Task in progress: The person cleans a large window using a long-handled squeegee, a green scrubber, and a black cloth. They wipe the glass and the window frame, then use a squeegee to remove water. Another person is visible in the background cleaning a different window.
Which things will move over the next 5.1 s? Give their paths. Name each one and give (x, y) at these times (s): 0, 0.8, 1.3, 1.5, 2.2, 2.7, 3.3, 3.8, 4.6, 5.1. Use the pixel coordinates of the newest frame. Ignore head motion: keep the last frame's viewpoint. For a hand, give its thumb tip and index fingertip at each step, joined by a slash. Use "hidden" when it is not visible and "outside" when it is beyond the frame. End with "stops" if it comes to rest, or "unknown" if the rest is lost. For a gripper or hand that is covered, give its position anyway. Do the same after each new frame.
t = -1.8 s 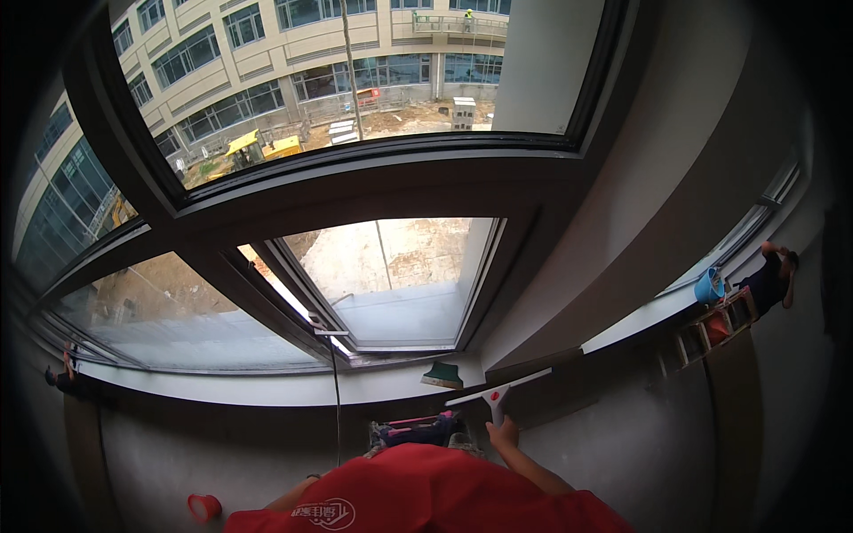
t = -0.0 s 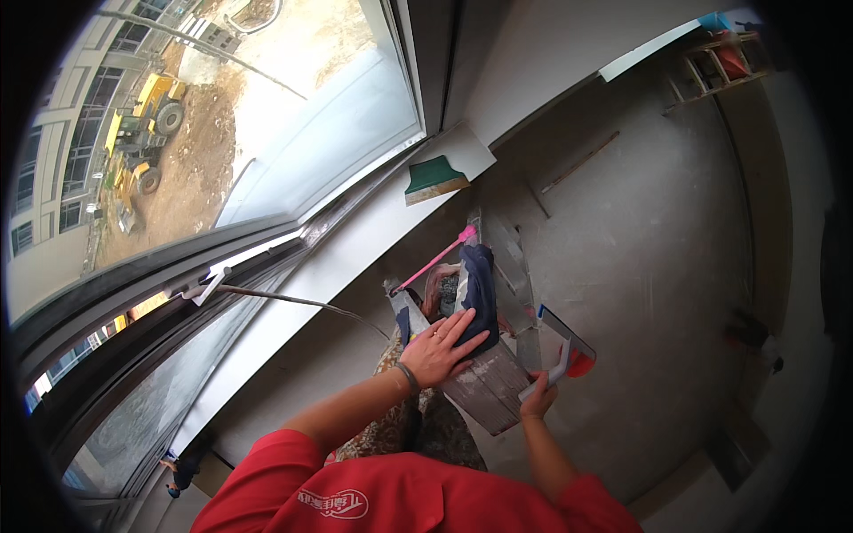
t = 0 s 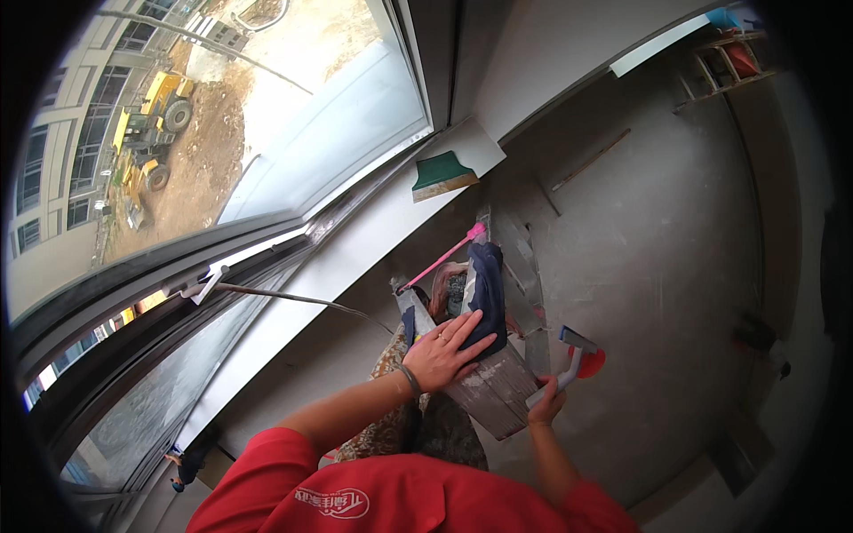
grey squeegee with blue blade: (574, 360) (577, 340) (595, 346) (605, 352) (595, 347) (590, 354) (604, 374) (645, 408) (579, 280) (555, 266)
dark navy cloth: (486, 290) (472, 316) (471, 308) (474, 309) (475, 355) (471, 368) (385, 391) (392, 384) (438, 344) (436, 335)
aluminium stepladder with pink caps: (469, 340) (469, 340) (469, 340) (469, 340) (469, 340) (469, 340) (469, 340) (469, 340) (446, 288) (440, 282)
left hand: (475, 367)/(493, 335) (473, 361)/(491, 336) (470, 364)/(487, 348) (470, 374)/(482, 364) (453, 375)/(458, 375) (461, 380)/(447, 378) (349, 417)/(343, 410) (383, 371)/(380, 371) (425, 327)/(422, 317) (414, 332)/(411, 326)
right hand: (552, 376)/(538, 380) (552, 371)/(544, 365) (566, 378)/(554, 372) (569, 384)/(558, 376) (554, 388)/(548, 374) (549, 395)/(553, 373) (563, 395)/(573, 369) (602, 423)/(613, 397) (562, 291)/(549, 280) (536, 296)/(529, 288)

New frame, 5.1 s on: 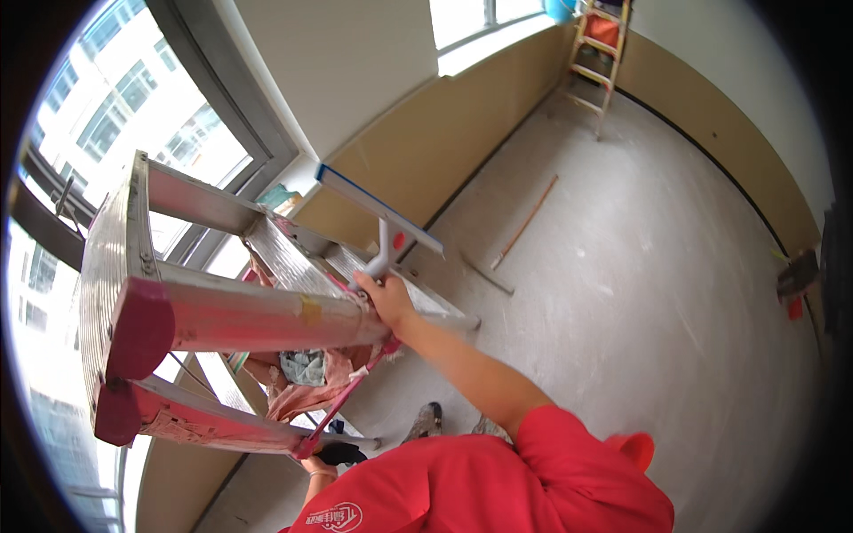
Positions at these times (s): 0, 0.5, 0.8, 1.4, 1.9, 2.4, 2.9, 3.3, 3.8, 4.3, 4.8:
grey squeegee with blue blade: (389, 237) (447, 164) (494, 108) (595, 5) outside outside hidden hidden hidden hidden hidden
dark navy cloth: (341, 454) (439, 408) (480, 385) (327, 413) (232, 402) (220, 240) outside (182, 54) (191, 83) (233, 145) (184, 108)
aluminium stepladder with pink caps: (273, 326) (421, 224) (463, 212) (476, 218) (360, 135) stops
left hand: (303, 443)/(304, 439) (412, 387)/(407, 388) (460, 372)/(454, 360) (329, 401)/(329, 389) (226, 386)/(222, 370) (215, 255)/(199, 228) (204, 295)/(197, 281) (202, 295)/(201, 283) (202, 299)/(201, 288) (206, 308)/(205, 298) (200, 319)/(196, 309)
right hand: (358, 278)/(361, 283) (540, 178)/(529, 182) (589, 150)/(578, 153) (628, 17)/(632, 23) (218, 181)/(234, 136) (232, 209)/(227, 220) unknown

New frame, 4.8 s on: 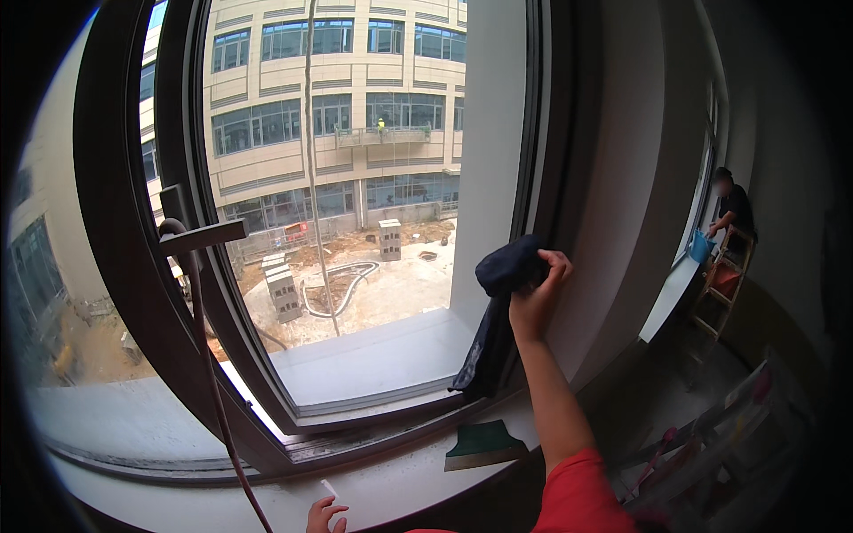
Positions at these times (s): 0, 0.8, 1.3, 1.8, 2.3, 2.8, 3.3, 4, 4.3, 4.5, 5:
dark navy cloth: (507, 280) outside (227, 81) (216, 65) (221, 97) (289, 146) (288, 109) (167, 290) (188, 309) (132, 236) (241, 401)
hinged window sash with handle: (353, 207) (353, 207) (353, 207) (353, 207) (326, 196) (339, 225) (339, 245) stops
long brownish rope: (213, 393) (213, 393) (213, 393) (213, 393) (213, 393) (213, 393) (213, 393) (213, 393) (213, 393) (213, 393) (265, 461)
left hand: (345, 519)/(346, 509) (354, 501)/(351, 490) (347, 504)/(351, 498) (267, 450)/(240, 428) (290, 431)/(241, 384) (294, 370)/(243, 340) (246, 413)/(224, 382) (223, 398)/(197, 385) (228, 382)/(204, 374) (171, 310)/(140, 303) (266, 467)/(248, 450)
right hand: (521, 274)/(544, 253) outside (209, 106)/(204, 74) (180, 105)/(164, 72) (190, 124)/(183, 90) (262, 173)/(248, 145) (297, 86)/(306, 51) (168, 306)/(155, 284) (197, 313)/(192, 289) (128, 143)/(157, 93) (242, 410)/(240, 383)

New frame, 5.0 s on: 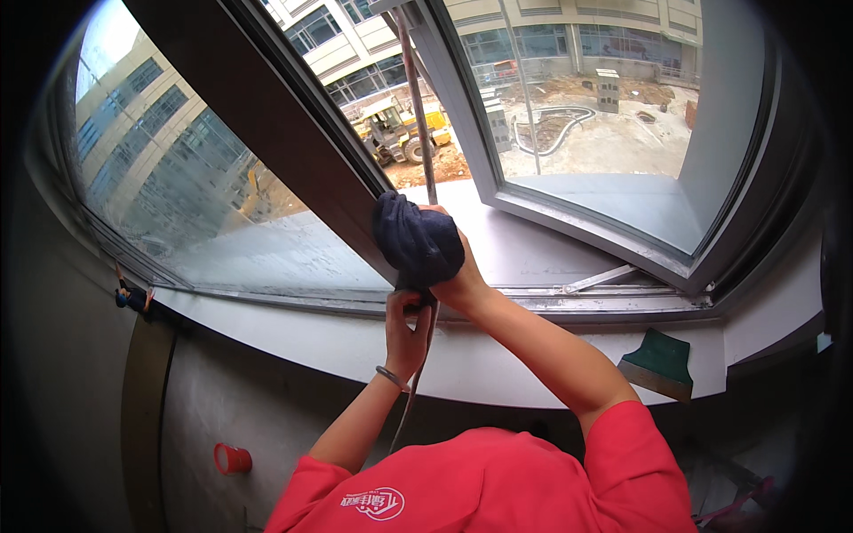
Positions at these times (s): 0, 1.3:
dark navy cloth: (417, 243) (472, 197)
long brownish rope: (429, 313) (326, 274)
left hand: (429, 315)/(414, 295) (313, 400)/(323, 400)
right hand: (415, 253)/(420, 221) (470, 161)/(478, 137)

